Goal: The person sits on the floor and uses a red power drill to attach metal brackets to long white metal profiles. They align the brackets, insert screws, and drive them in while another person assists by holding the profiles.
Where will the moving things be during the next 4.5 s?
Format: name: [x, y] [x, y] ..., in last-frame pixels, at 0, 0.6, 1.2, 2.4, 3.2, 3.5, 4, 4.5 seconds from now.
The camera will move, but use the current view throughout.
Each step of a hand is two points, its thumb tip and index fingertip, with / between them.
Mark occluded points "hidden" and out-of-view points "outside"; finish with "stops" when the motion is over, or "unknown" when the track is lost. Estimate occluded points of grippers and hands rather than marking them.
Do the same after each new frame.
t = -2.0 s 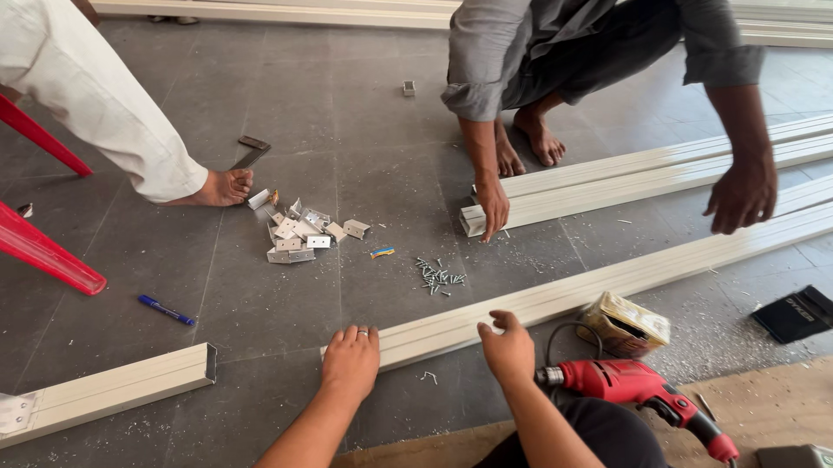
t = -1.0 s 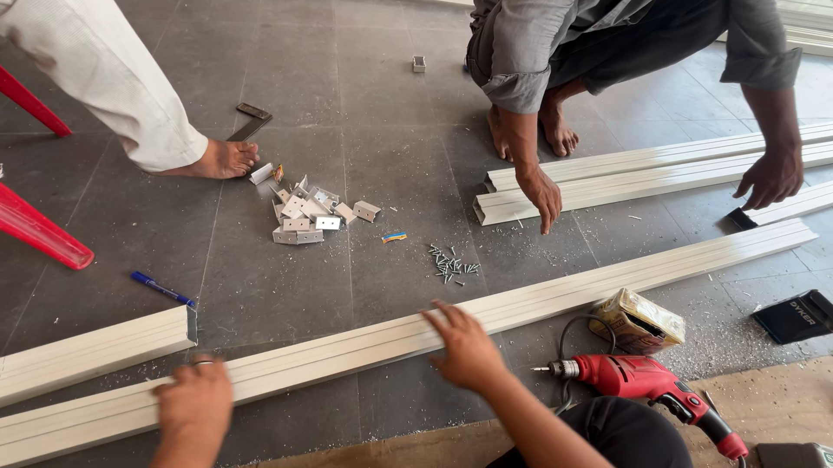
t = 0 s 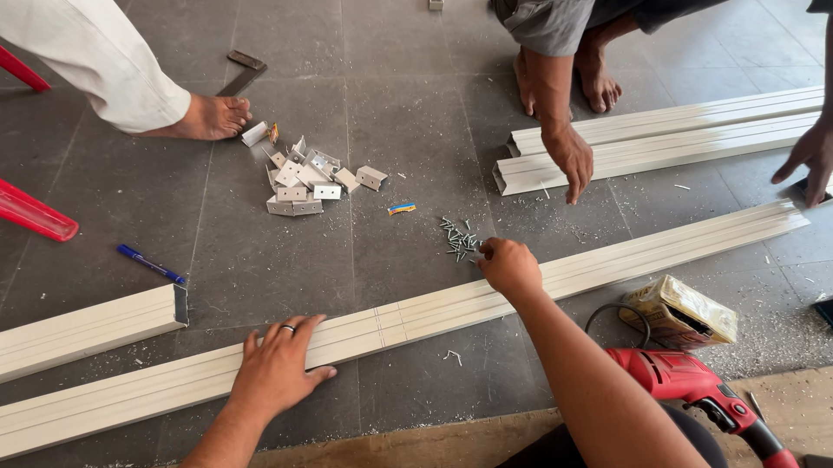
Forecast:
small silver screw: [479, 252] [528, 331] [545, 351] hidden [553, 347] stops
left hand: [333, 377]/[314, 316] [337, 371]/[323, 317] [332, 373]/[320, 316] [369, 356]/[352, 305] [368, 365]/[347, 310] [367, 365]/[347, 310] unknown
right hand: [480, 262]/[482, 250] [533, 326]/[524, 328] [551, 359]/[539, 359] [553, 328]/[557, 331] [554, 363]/[548, 355] [553, 367]/[548, 355] [553, 367]/[549, 353] [559, 361]/[558, 353]

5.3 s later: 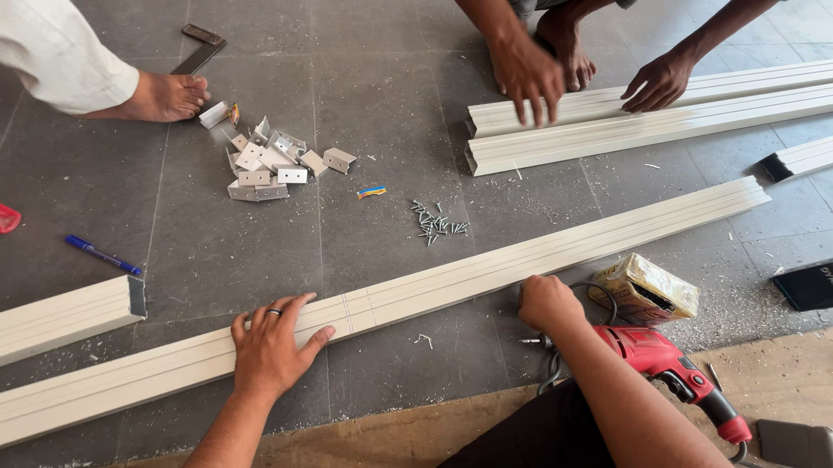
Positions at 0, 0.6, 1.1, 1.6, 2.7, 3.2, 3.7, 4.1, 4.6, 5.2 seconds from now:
red power drill: [642, 350] [642, 350] [642, 350] [642, 350] [642, 350] [642, 350] [633, 358] [630, 327] [514, 232] [443, 214]
metal angle bracket: hidden hidden hidden hidden hidden hidden [258, 181] [309, 294] [280, 332] [303, 306]
small silver screw: hidden hidden hidden [513, 318] [518, 341] [507, 342] [511, 349] [522, 294] [514, 73] [398, 31]
left hand: [333, 332]/[309, 298] [324, 313]/[302, 297] [322, 314]/[300, 298] [325, 313]/[302, 298] [302, 257]/[282, 246] [280, 174]/[269, 177] [275, 182]/[272, 192] [286, 288]/[291, 278] [295, 312]/[285, 317] [306, 313]/[303, 291]
right hand: [525, 306]/[527, 303] [465, 230]/[465, 225] [449, 224]/[447, 223] [507, 329]/[500, 329] [531, 348]/[518, 338] [555, 308]/[548, 301] [675, 345]/[688, 386] [659, 308]/[654, 358] [528, 234]/[486, 264] [503, 254]/[443, 245]

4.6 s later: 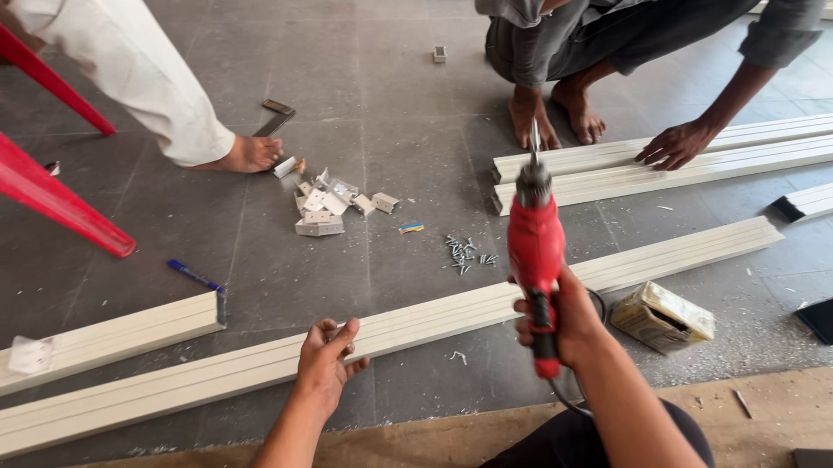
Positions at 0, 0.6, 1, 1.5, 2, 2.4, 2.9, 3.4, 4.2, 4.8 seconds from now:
red power drill: [536, 243] [479, 230] [532, 216] [506, 244] [474, 252] [472, 255] [472, 255] [470, 255] [508, 254] [414, 257]
metal angle bracket: [338, 335] [356, 316] [388, 323] [392, 325] [396, 324] stops
small silver screw: [534, 126] [444, 98] [475, 64] [457, 120] [422, 141] [415, 148] [415, 151] [413, 152] [385, 274] hidden
left hand: [352, 318]/[342, 324] [360, 321]/[355, 305] [391, 340]/[379, 305] [395, 350]/[380, 308] [398, 348]/[385, 308] stops
right hand: [550, 253]/[514, 279] [528, 270]/[477, 263] [587, 260]/[540, 231] [557, 293]/[515, 263] [532, 297]/[494, 268] [530, 298]/[495, 270] [530, 298]/[496, 271] [528, 298]/[496, 271] [544, 267]/[555, 256] [443, 294]/[447, 245]

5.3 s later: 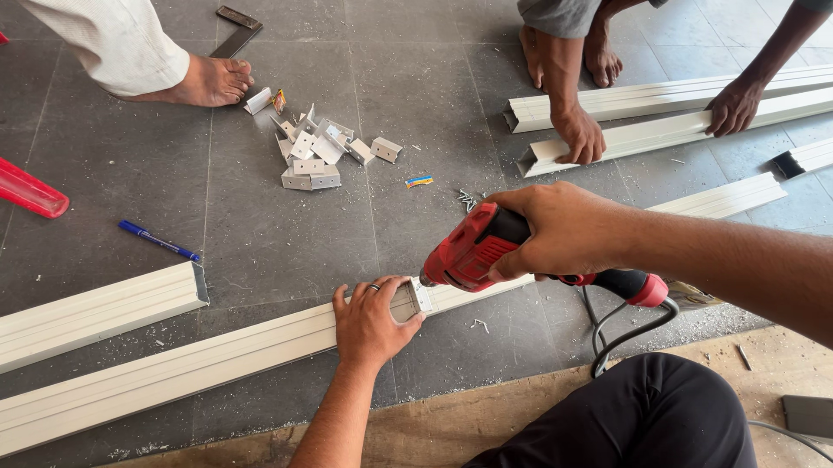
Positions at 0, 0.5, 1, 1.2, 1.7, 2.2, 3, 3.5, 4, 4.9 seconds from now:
red power drill: [484, 247] [477, 249] [452, 262] [449, 257] [444, 261] [443, 263] [446, 254] [530, 268] [517, 264] [539, 234]
left hand: [420, 319]/[403, 279] [421, 319]/[404, 279] [421, 319]/[404, 280] [420, 319]/[404, 280] [420, 321]/[403, 280] [419, 320]/[402, 279] [419, 320]/[401, 279] [415, 325]/[400, 274] [403, 318]/[393, 271] [436, 197]/[441, 192]
right hand: [493, 278]/[479, 216] [487, 284]/[470, 220] [462, 302]/[447, 240] [464, 297]/[445, 246] [485, 294]/[445, 244] [484, 295]/[438, 247] [470, 284]/[440, 242] [544, 275]/[534, 271] [542, 272]/[513, 268] [560, 246]/[528, 242]

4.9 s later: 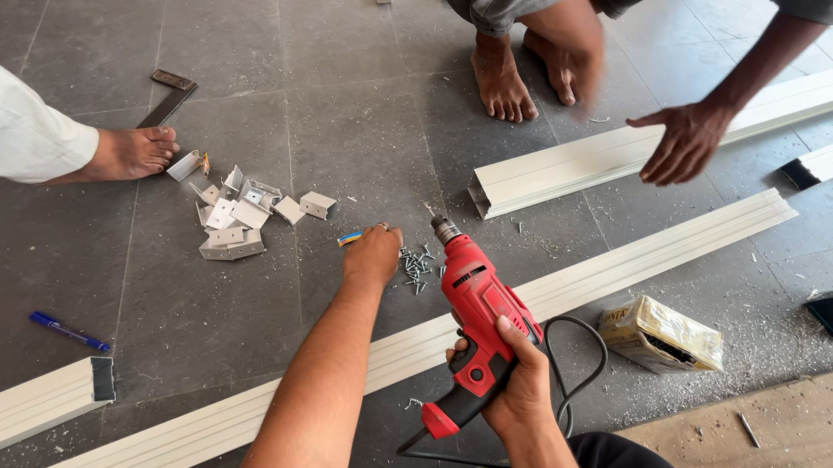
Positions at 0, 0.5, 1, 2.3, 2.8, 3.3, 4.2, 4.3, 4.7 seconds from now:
red power drill: [484, 302] [428, 329] [389, 388] [374, 379] [352, 372] [349, 379] [346, 389] [343, 390] [337, 387]
metal angle bracket: [331, 386] [331, 386] [331, 386] [353, 383] [351, 370] stops
small silver screw: hidden [302, 267] [245, 347] hidden hidden hidden hidden hidden hidden
left hand: [391, 246]/[397, 240] [297, 271]/[307, 267] [232, 350]/[244, 341] [354, 412]/[355, 368] [368, 397]/[343, 340] stops
right hand: [504, 319]/[476, 308] [454, 348]/[432, 344] [405, 422]/[392, 390] [368, 446]/[369, 368] [364, 437]/[353, 353] [378, 444]/[342, 363] [392, 437]/[338, 373] [390, 436]/[336, 374] [371, 431]/[336, 380]

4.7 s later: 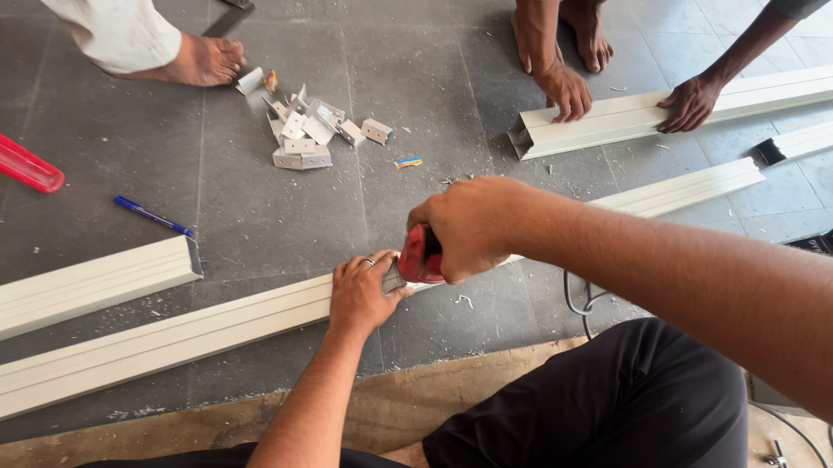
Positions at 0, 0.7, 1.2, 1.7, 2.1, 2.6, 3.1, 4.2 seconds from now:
long white metal profile: [406, 277] [408, 274] [181, 334] [107, 372] [33, 397] [77, 365] stops
red power drill: [423, 252] [525, 239] [541, 226] [597, 222] [555, 237] [546, 241] stops
metal angle bracket: hidden hidden hidden hidden hidden hidden [293, 129] [444, 247]
left hand: [412, 294]/[392, 254] [388, 306]/[380, 256] [191, 357]/[159, 283] [264, 343]/[261, 286] [322, 342]/[300, 285] [331, 280]/[310, 262] [315, 137]/[269, 130] [447, 270]/[432, 237]
right hand: [464, 273]/[424, 245] [534, 253]/[517, 233] [554, 230]/[529, 228] [624, 230]/[593, 230] [572, 233]/[552, 241] [565, 241]/[551, 252] [552, 225]/[568, 195] [454, 260]/[446, 228]

